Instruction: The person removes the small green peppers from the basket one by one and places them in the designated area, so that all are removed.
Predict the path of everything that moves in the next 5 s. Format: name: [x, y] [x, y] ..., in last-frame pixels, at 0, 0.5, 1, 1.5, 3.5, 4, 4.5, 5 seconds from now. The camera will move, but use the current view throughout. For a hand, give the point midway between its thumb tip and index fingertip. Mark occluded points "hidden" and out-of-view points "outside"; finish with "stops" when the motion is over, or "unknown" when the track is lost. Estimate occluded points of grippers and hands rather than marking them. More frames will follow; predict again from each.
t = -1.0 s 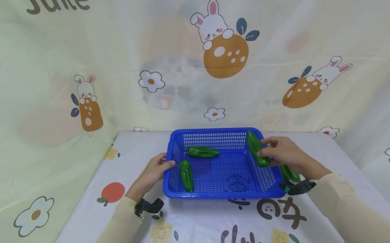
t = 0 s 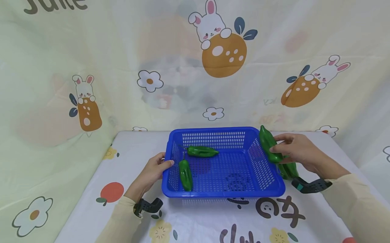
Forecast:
green pepper: [269, 145] [279, 144] [288, 146] [297, 149] hidden [302, 160] [302, 161] [300, 163]
right hand: [273, 144] [283, 143] [293, 143] [302, 147] unknown

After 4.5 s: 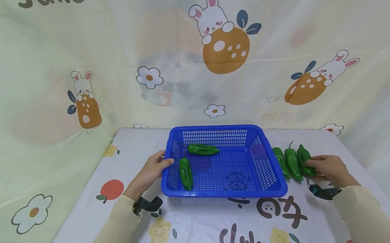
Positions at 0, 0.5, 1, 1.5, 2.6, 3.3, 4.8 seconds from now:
right hand: [312, 160] [313, 157] [305, 143] [275, 129] [227, 138] [217, 145] [215, 152]

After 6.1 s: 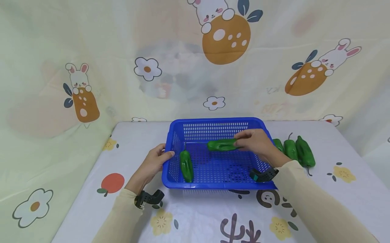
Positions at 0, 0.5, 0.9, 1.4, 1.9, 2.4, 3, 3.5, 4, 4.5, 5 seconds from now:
green pepper: [224, 145] [235, 141] [246, 144] [256, 147] [266, 150] [276, 154] [293, 161] [309, 172] [309, 183] [308, 190] [307, 193]
right hand: [239, 140] [252, 139] [263, 140] [274, 144] [283, 148] [291, 154] [309, 163] [321, 174] [322, 185] [318, 190] [315, 193]

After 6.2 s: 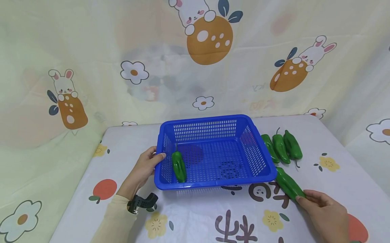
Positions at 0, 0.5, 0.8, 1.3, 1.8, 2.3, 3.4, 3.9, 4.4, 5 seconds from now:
green pepper: [290, 186] [279, 181] stops
right hand: [304, 191] [306, 188] [303, 180] [286, 162] [252, 150] [227, 145] [189, 150] [184, 151] [182, 153] [182, 158]

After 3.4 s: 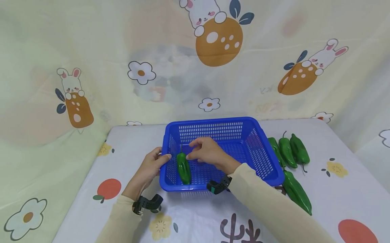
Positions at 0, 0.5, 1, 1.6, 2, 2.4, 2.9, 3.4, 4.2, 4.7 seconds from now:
green pepper: [183, 168] [183, 168] [185, 169] [183, 169] [183, 168] [184, 168] [186, 166] [193, 162] [207, 157] [210, 157]
right hand: [194, 151] [189, 153] [187, 155] [187, 160] [186, 158] [186, 158] [189, 154] [196, 149] [210, 143] [214, 143]

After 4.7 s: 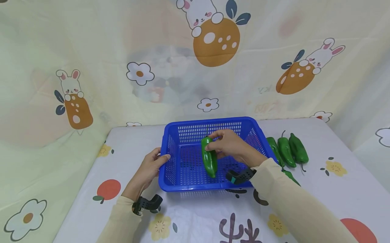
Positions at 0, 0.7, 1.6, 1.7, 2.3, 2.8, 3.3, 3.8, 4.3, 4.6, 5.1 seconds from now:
green pepper: [209, 157] [217, 158] [234, 162] [236, 163] [246, 165] [256, 168] [266, 171] [278, 175] [290, 179] [299, 181] [306, 184]
right hand: [213, 143] [220, 143] [237, 146] [239, 147] [248, 149] [258, 151] [268, 153] [279, 157] [291, 159] [300, 162] [307, 165]

